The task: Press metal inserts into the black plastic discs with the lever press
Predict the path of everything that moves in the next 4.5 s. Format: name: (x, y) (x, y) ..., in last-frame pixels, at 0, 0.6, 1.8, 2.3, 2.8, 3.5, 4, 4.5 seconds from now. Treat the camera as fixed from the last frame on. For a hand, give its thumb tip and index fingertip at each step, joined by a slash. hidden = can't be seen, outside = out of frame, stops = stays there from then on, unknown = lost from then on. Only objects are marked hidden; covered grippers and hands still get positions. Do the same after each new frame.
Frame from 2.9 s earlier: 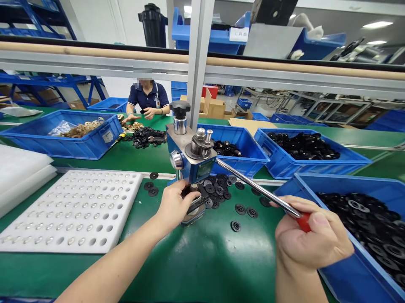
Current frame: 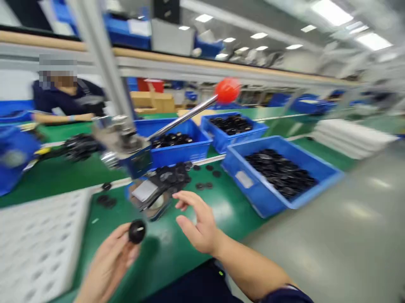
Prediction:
black disc assembly with metal insert: (137, 231) (154, 253) hidden hidden hidden hidden hidden hidden
small black ringed disc: (199, 186) (199, 186) (199, 186) (199, 186) (192, 201) (195, 199) (193, 194) (190, 194)
left hand: (129, 234)/(135, 231) (151, 247)/(153, 256) unknown
right hand: (175, 217)/(174, 189) (147, 272)/(147, 238) (189, 147)/(193, 142) (199, 193)/(202, 194) (197, 202)/(203, 197) (196, 201)/(202, 196) (189, 196)/(193, 189) (183, 208)/(179, 203)

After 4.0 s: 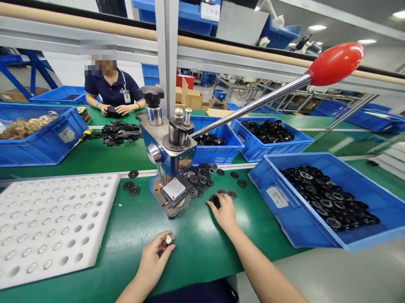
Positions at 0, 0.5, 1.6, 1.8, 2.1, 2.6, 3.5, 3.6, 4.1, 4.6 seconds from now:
flat black plastic disc: hidden (200, 207) (173, 233) (169, 235) (170, 234) (169, 235) (168, 236) (167, 235) (166, 236) (163, 235)
left hand: (172, 242)/(171, 235) (171, 242)/(170, 238) (173, 243)/(175, 241) (173, 243)/(171, 249) (171, 243)/(168, 251) (171, 240)/(169, 247) (170, 239)/(168, 247) (170, 239)/(168, 246) (169, 241)/(169, 244) (170, 242)/(169, 239)
right hand: (208, 200)/(214, 193) (202, 212)/(197, 205) (178, 237)/(168, 226) (178, 242)/(167, 232) (178, 251)/(166, 233) (182, 212)/(188, 192) (163, 199)/(172, 175) (162, 196)/(168, 176) (182, 197)/(189, 174) (208, 203)/(212, 197)

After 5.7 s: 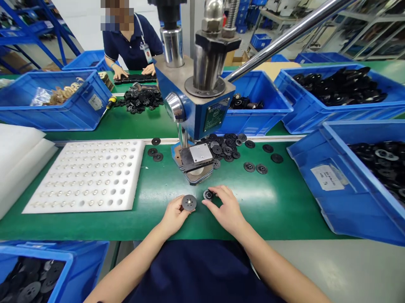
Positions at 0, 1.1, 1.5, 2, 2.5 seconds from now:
small black ringed disc: (208, 195) (190, 208) stops
right hand: (204, 200)/(207, 190) (188, 214)/(190, 204) stops

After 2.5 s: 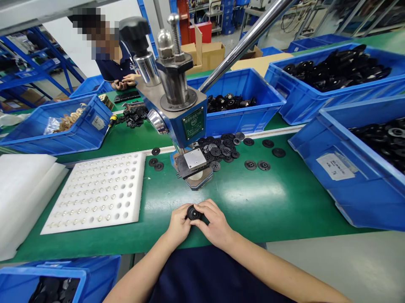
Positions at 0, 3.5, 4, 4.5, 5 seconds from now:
steel press lever with red knob: (244, 45) hidden (312, 127) (276, 144) (277, 140)
flat black plastic disc: (193, 213) (190, 157) stops
small black ringed disc: (193, 213) (190, 155) stops
left hand: (192, 214)/(199, 211) (198, 154)/(199, 156) (198, 154)/(198, 156) (197, 154)/(198, 153) (198, 155)/(196, 156)

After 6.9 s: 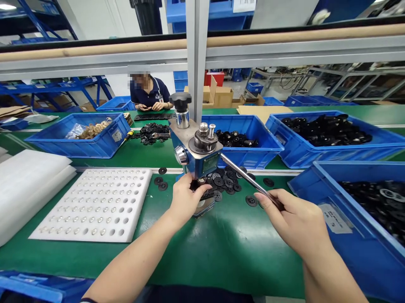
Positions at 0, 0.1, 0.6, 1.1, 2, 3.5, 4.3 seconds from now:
steel press lever with red knob: (253, 183) (253, 180) (254, 182) (286, 99) stops
cylindrical metal insert: hidden hidden hidden (200, 240) (199, 252) (200, 255) hidden
flat black plastic disc: (196, 184) (196, 183) (195, 183) (198, 240) (197, 250) (208, 255) hidden
small black ringed disc: (196, 183) (196, 181) (196, 181) (200, 240) (199, 251) (211, 256) hidden
left hand: (206, 184)/(202, 181) (207, 184)/(202, 181) (207, 181)/(200, 178) (192, 234)/(194, 234) (192, 247)/(193, 241) (200, 254)/(201, 247) (193, 243)/(194, 244)
right hand: (257, 193)/(264, 201) (256, 195)/(263, 199) (270, 193)/(266, 199) (255, 226)/(249, 205) (205, 250)/(207, 246) (203, 271)/(204, 254) (246, 186)/(235, 200)

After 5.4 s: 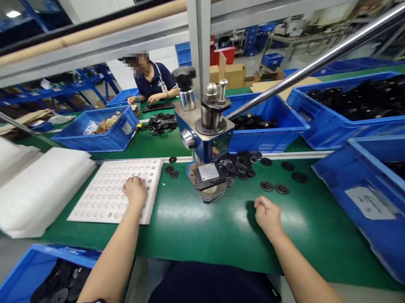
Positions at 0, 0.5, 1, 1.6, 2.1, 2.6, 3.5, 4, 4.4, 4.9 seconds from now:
cylindrical metal insert: hidden hidden (137, 178) (209, 223) (207, 218) (200, 218) (200, 213) (207, 226) stops
flat black plastic disc: hidden hidden (247, 201) (232, 212) (210, 216) (203, 215) (200, 214) (207, 226) stops
small black ringed disc: hidden hidden hidden hidden hidden hidden (237, 210) (253, 220) (252, 221) (224, 218)
left hand: (145, 181)/(144, 180) (142, 180)/(143, 181) (137, 178)/(137, 178) (211, 223)/(211, 216) (208, 223)/(209, 217) (204, 221)/(205, 216) (205, 220)/(203, 216) (211, 235)/(209, 233) (212, 229)/(211, 229) (212, 226)/(212, 228)
right hand: (261, 208)/(256, 209) (232, 192)/(227, 178) (251, 204)/(245, 198) (231, 210)/(230, 205) (217, 221)/(206, 210) (214, 236)/(202, 215) (238, 208)/(232, 200) (242, 216)/(245, 204) (249, 225)/(254, 216) (219, 223)/(221, 212)

